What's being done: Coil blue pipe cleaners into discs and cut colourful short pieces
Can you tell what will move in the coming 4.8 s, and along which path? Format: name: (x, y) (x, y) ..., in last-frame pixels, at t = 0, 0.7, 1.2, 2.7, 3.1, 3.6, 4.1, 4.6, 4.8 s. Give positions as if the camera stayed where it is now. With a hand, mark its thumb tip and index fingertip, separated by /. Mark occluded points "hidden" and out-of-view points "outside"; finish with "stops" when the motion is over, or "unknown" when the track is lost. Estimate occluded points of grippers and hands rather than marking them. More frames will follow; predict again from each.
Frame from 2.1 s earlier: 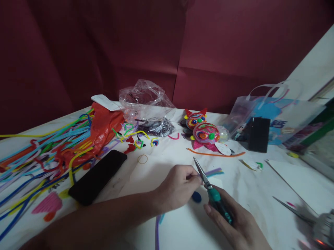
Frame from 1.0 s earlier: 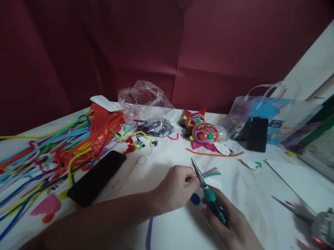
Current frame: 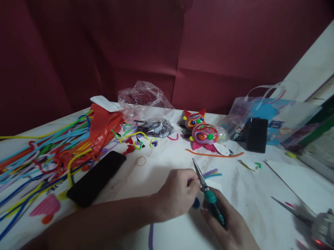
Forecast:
green-handled pliers: (209, 194) (209, 196) (212, 200) (213, 191) (215, 189) (238, 186) (233, 191) (252, 204) (252, 204)
bunch of purple, blue and yellow pipe cleaners: (152, 229) (162, 219) (172, 222) (166, 203) (162, 205) (166, 206) (168, 213) (167, 226) (162, 225)
left hand: (197, 181)/(195, 191) (199, 184)/(200, 189) (201, 189)/(199, 191) (196, 172)/(194, 177) (191, 164)/(190, 169) (189, 162)/(190, 168) (194, 172)/(196, 177) (204, 186)/(206, 195) (203, 186)/(206, 194)
right hand: (202, 204)/(199, 192) (203, 205)/(201, 192) (205, 207)/(203, 198) (214, 195)/(202, 193) (232, 186)/(207, 188) (232, 191)/(236, 185) (225, 188)/(224, 183) (203, 184)/(204, 188) (207, 178)/(209, 184)

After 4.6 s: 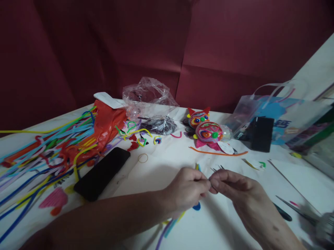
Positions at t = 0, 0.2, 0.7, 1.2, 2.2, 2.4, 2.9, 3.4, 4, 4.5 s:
bunch of purple, blue and yellow pipe cleaners: (174, 221) (170, 219) (177, 195) (177, 197) (177, 218) (174, 220) (170, 222) (190, 205) (171, 223) (176, 223)
short light blue pipe cleaner piece: (200, 167) (200, 167) (200, 171) (208, 162) (209, 168) (211, 169) (212, 171) (216, 180) (214, 180) (213, 180)
left hand: (211, 183)/(213, 191) (211, 182)/(214, 191) (194, 159)/(198, 165) (195, 158)/(197, 164) (201, 169)/(202, 179) (206, 171)/(206, 182) (209, 173)/(205, 188) (213, 175)/(214, 185) (207, 186)/(213, 197) (208, 188)/(211, 193)
right hand: (211, 180)/(212, 184) (215, 175)/(216, 182) (205, 172)/(209, 178) (210, 166)/(212, 174) (207, 170)/(207, 173) (209, 169)/(211, 176) (210, 170)/(207, 168) (219, 170)/(218, 176) (218, 168)/(217, 171) (214, 168)/(216, 172)

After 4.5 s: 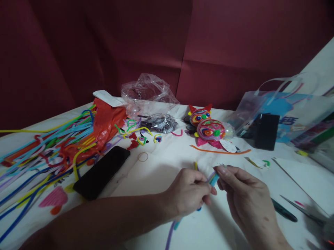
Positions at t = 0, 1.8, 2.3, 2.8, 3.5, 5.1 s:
green-handled pliers: (279, 209) hidden hidden (269, 162) (221, 188) (215, 192)
bunch of purple, blue and yellow pipe cleaners: (175, 224) (180, 202) (179, 202) (178, 197) (176, 200) (166, 199)
short light blue pipe cleaner piece: (214, 180) (205, 166) stops
left hand: (210, 189)/(213, 193) (198, 167)/(196, 169) (196, 165)/(195, 168) (193, 159)/(190, 160) (196, 162)/(195, 166) (199, 176)/(200, 178)

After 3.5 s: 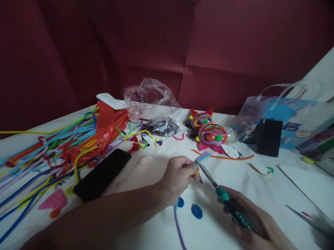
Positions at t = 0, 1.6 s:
green-handled pliers: (223, 195) (217, 200)
bunch of purple, blue and yellow pipe cleaners: (176, 207) (167, 206)
left hand: (197, 167)/(197, 171) (201, 182)/(201, 185)
right hand: (228, 218)/(218, 191) (224, 225)/(213, 193)

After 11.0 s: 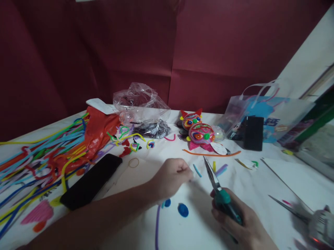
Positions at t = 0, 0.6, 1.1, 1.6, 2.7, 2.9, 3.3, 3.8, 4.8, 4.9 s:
green-handled pliers: (221, 195) (221, 192) (222, 192) (219, 191) (226, 189) (230, 188) (228, 189) (230, 192) stops
bunch of purple, blue and yellow pipe cleaners: (161, 206) (169, 148) (172, 145) (171, 141) (165, 143) stops
short yellow pipe cleaner piece: (214, 167) (214, 167) (214, 167) (214, 167) (179, 156) (173, 158) (170, 160) (166, 168) stops
short purple pipe cleaner piece: (220, 170) (220, 170) (220, 170) (220, 170) (183, 159) (177, 160) (173, 165) (177, 169) stops
white sheet of paper: (164, 222) (164, 222) (164, 222) (164, 222) (164, 222) (164, 222) (164, 222) (162, 226) (181, 228) (181, 229)
left hand: (193, 173)/(190, 177) (171, 126)/(170, 128) (180, 148)/(181, 146) (174, 140)/(173, 140) (190, 165)/(184, 166) (183, 166)/(178, 167) (172, 164)/(170, 169) (161, 184)/(162, 177) outside/(174, 202) unknown
right hand: (210, 204)/(211, 199) (215, 199)/(214, 195) (215, 198)/(215, 193) (216, 199)/(214, 192) (222, 198)/(222, 187) (227, 193)/(231, 188) (224, 193)/(233, 183) (201, 219)/(199, 203) (225, 217)/(218, 209) (219, 202)/(216, 204)

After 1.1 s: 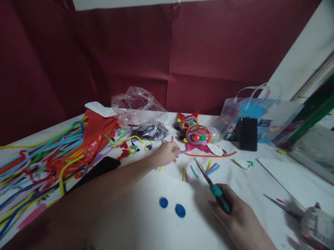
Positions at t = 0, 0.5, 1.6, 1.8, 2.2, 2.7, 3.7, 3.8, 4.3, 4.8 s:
green-handled pliers: (216, 191) (214, 191) (221, 189) (226, 188) (224, 189) (224, 191) stops
bunch of purple, blue and yellow pipe cleaners: (170, 147) (169, 144) (163, 145) stops
short yellow pipe cleaner piece: (208, 166) (208, 166) (175, 158) (170, 160) (168, 162) (164, 170) stops
short purple pipe cleaner piece: (212, 168) (212, 168) (180, 160) (174, 162) (171, 166) (174, 171) stops
short yellow pipe cleaner piece: (184, 174) (184, 174) (184, 174) (184, 174) (184, 174) (184, 174) (184, 174) (184, 174) (180, 175) (176, 212)
short purple pipe cleaner piece: (186, 175) (186, 175) (186, 175) (186, 175) (186, 175) (186, 175) (186, 175) (186, 175) (183, 175) (178, 208)
white sheet of paper: (161, 219) (161, 219) (161, 219) (161, 219) (161, 219) (160, 228) (179, 229) (178, 230) (177, 234) (177, 234)
left hand: (177, 150)/(178, 148) (171, 142)/(170, 142) (187, 166)/(180, 167) (180, 167)/(175, 168) (170, 166)/(168, 170) (159, 185)/(160, 178) outside/(171, 203) unknown
right hand: (211, 198)/(211, 193) (212, 199)/(211, 192) (219, 198)/(218, 188) (223, 193)/(228, 189) (221, 193)/(229, 183) (198, 220)/(196, 204) (222, 218)/(215, 210) (215, 202)/(213, 205) (192, 178)/(192, 182) (189, 205)/(191, 213)

